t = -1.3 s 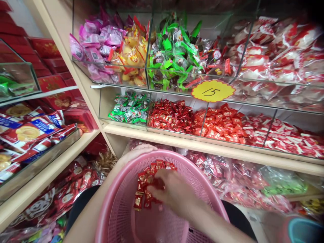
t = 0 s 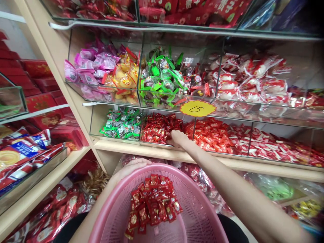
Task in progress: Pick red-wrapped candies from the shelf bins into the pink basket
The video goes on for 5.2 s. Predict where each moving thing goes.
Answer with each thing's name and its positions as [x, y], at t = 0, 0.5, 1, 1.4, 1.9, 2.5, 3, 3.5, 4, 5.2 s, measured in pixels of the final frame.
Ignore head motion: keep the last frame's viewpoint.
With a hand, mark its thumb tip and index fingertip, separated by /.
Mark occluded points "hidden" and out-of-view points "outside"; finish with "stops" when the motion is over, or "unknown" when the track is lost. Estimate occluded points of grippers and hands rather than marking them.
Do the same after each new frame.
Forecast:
pink plastic basket: [157, 215] [158, 228] [155, 225] [156, 226] [155, 225] [155, 225] [154, 226] [154, 226] [153, 232] [156, 232]
red and gold wrapped candy: hidden [172, 140] [167, 193] [154, 175] [149, 168] [147, 170] [148, 173] [146, 172] [153, 172] hidden
left hand: [147, 164]/[151, 163] [147, 165]/[151, 163] [147, 166]/[151, 164] [148, 166]/[152, 167] [147, 169]/[148, 168] [147, 165]/[146, 166] [146, 167]/[146, 166] [146, 167]/[145, 167] [146, 166]/[149, 164] [147, 167]/[151, 163]
right hand: [170, 141]/[171, 138] [169, 145]/[170, 143] [169, 191]/[168, 191] [154, 178]/[156, 172] [147, 172]/[150, 163] [149, 174]/[152, 180] [150, 175]/[152, 181] [151, 174]/[152, 179] [155, 178]/[155, 174] [175, 219]/[173, 206]

